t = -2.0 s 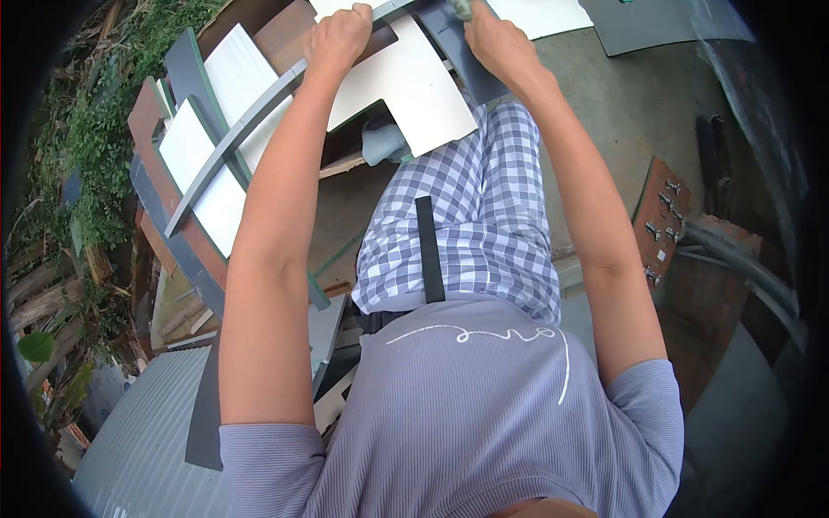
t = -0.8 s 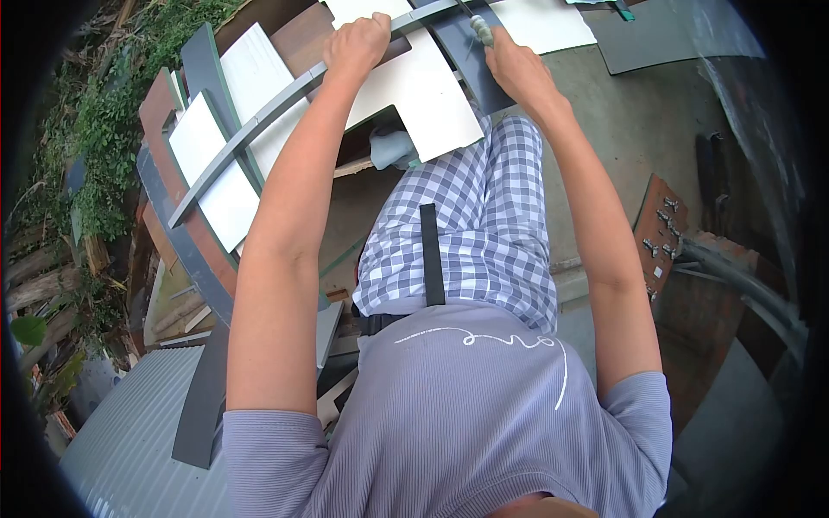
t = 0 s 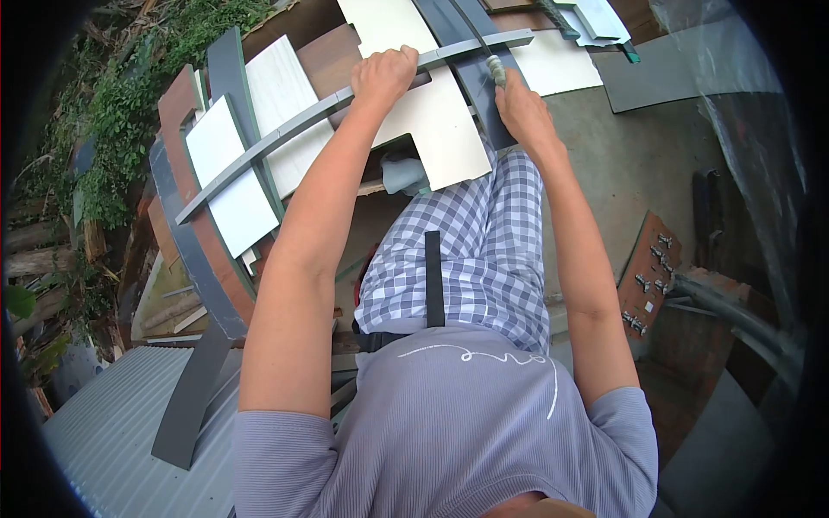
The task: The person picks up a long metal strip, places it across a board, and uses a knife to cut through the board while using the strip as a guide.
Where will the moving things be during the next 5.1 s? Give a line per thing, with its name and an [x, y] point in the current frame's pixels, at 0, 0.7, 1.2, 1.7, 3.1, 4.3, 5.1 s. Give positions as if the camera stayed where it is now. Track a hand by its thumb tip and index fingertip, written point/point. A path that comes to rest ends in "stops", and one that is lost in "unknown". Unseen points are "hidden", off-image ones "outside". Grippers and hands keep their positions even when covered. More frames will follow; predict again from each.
hand saw with wrapped handle: [491, 57] [495, 62] [496, 61] [506, 80] [515, 94] [481, 37] [498, 73]
right hand: [500, 89]/[509, 80] [513, 112]/[519, 98] [509, 111]/[517, 96] [520, 128]/[527, 112] [531, 145]/[535, 128] [497, 87]/[510, 68] [515, 126]/[524, 109]

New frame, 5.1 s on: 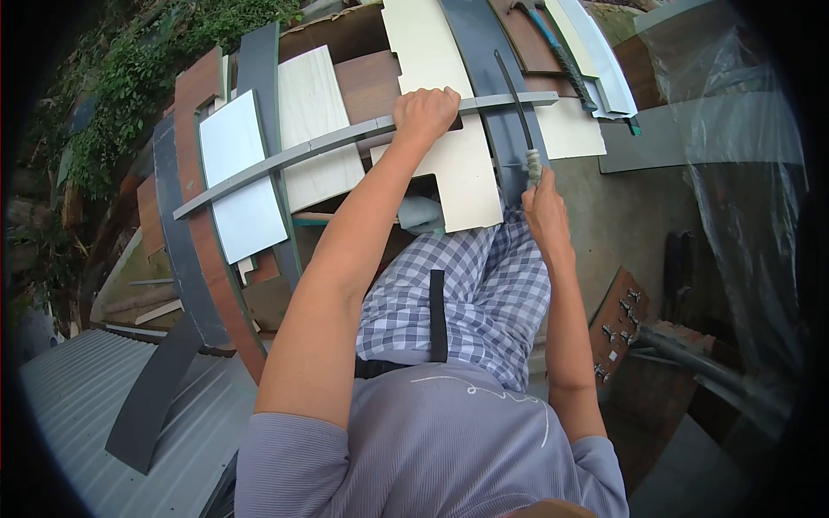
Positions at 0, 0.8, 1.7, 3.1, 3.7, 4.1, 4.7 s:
long grey metal strip: [358, 131] [350, 94] [333, 94] [322, 97] stops
hand saw with wrapped handle: [528, 137] [519, 129] [495, 88] [470, 50] [474, 59] [499, 126] [494, 116]
left hand: [446, 89]/[435, 112] [427, 61]/[414, 80] [406, 56]/[393, 74] stops
right hand: [534, 188]/[543, 174] [528, 182]/[533, 175] [507, 136]/[515, 130] [480, 93]/[489, 88] [485, 106]/[495, 101] [508, 177]/[515, 169] [503, 172]/[510, 165]

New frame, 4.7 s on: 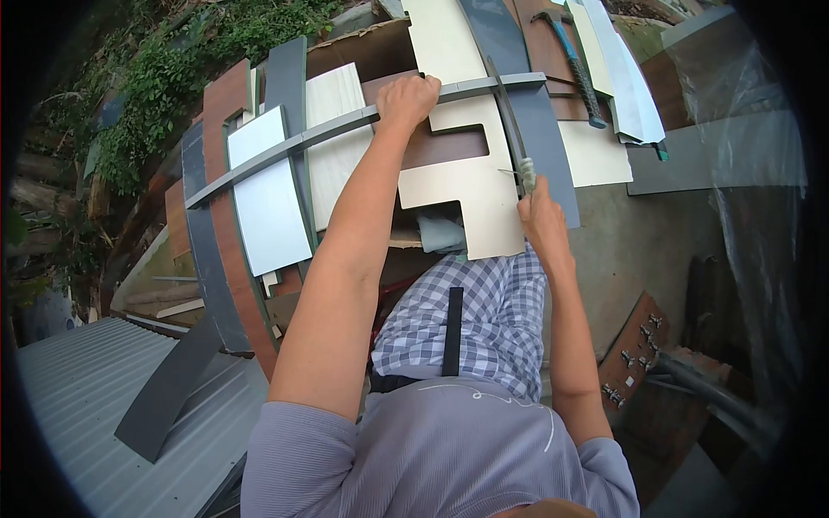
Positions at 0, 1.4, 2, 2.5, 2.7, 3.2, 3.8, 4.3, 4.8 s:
hand saw with wrapped handle: [521, 144] [522, 145] [525, 157] [513, 117] [525, 156] [516, 124] [507, 100] [501, 88] [518, 132]
right hand: [527, 201]/[535, 194] [530, 201]/[537, 191] [531, 209]/[538, 200] [520, 168]/[529, 163] [529, 212]/[538, 204] [523, 178]/[532, 169] [514, 148]/[524, 143] [510, 134]/[520, 128] [526, 185]/[536, 176]

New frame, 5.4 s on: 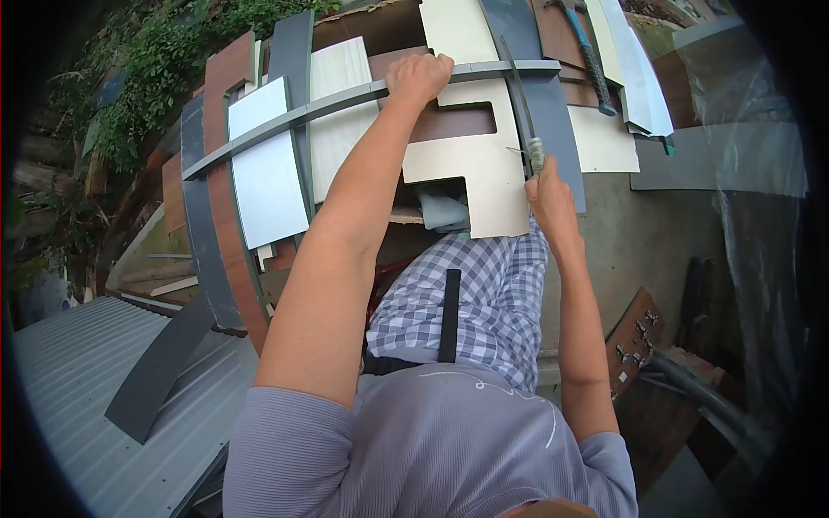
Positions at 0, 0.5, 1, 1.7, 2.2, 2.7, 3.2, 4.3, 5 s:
hand saw with wrapped handle: [530, 124] [527, 108] [516, 68] [518, 69] [525, 85] [537, 135] [530, 111] [517, 66] [517, 66]
right hand: [536, 180]/[544, 173] [532, 162]/[541, 157] [522, 114]/[531, 109] [526, 119]/[534, 114] [534, 138]/[543, 132] [543, 196]/[551, 186] [536, 168]/[544, 162] [521, 115]/[532, 108] [523, 115]/[531, 109]

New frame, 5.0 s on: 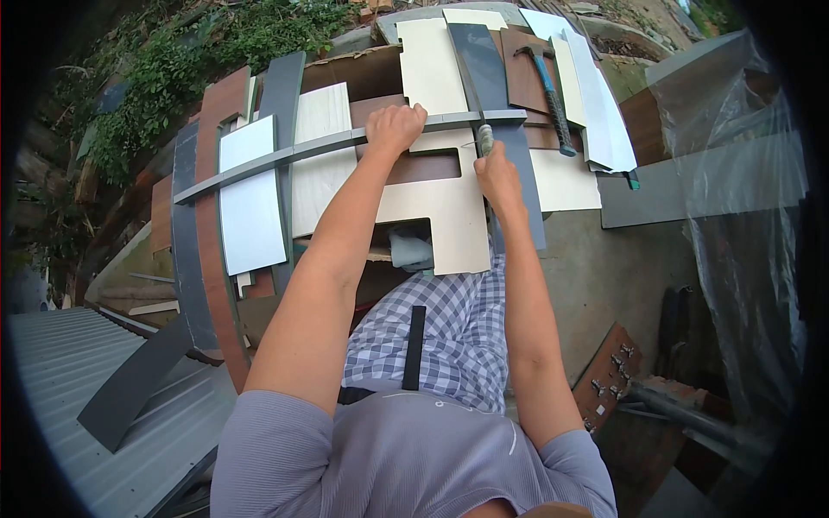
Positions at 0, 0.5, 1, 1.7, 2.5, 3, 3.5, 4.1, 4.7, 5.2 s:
hand saw with wrapped handle: [481, 114] [489, 137] [493, 157] [495, 159] [488, 133] [493, 155] [490, 149] [486, 133] stops
right hand: [484, 160]/[493, 154] [491, 186]/[500, 180] [494, 207]/[503, 200] [497, 209]/[506, 202] [492, 178]/[501, 172] [494, 203]/[503, 198] [493, 202]/[503, 194] [490, 182]/[499, 174] [487, 169]/[497, 164] [491, 178]/[500, 171]

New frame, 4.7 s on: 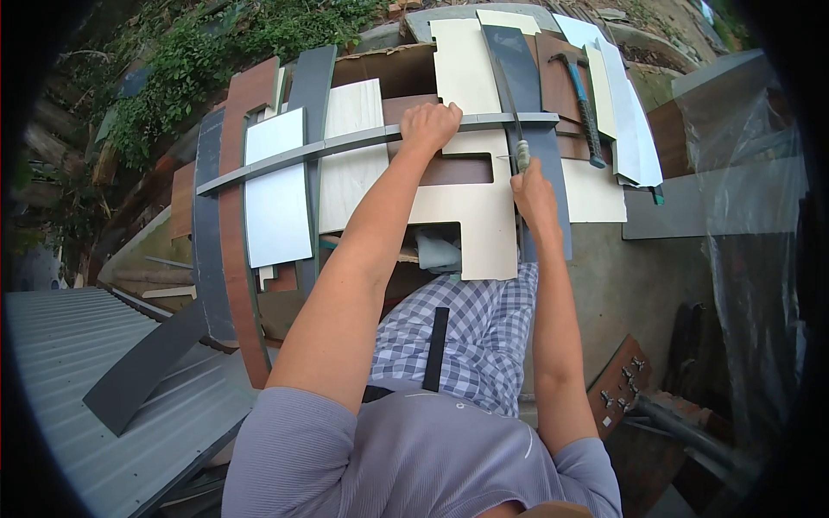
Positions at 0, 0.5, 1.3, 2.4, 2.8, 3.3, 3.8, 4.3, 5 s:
hand saw with wrapped handle: [519, 129] [520, 135] [516, 119] [528, 173] [524, 138] [522, 125] [530, 164] [532, 169] [532, 171]
right hand: [520, 177]/[530, 173] [523, 186]/[532, 180] [520, 165]/[529, 161] [529, 226]/[537, 219] [526, 187]/[534, 182] [523, 174]/[532, 169] [529, 218]/[538, 212] stops

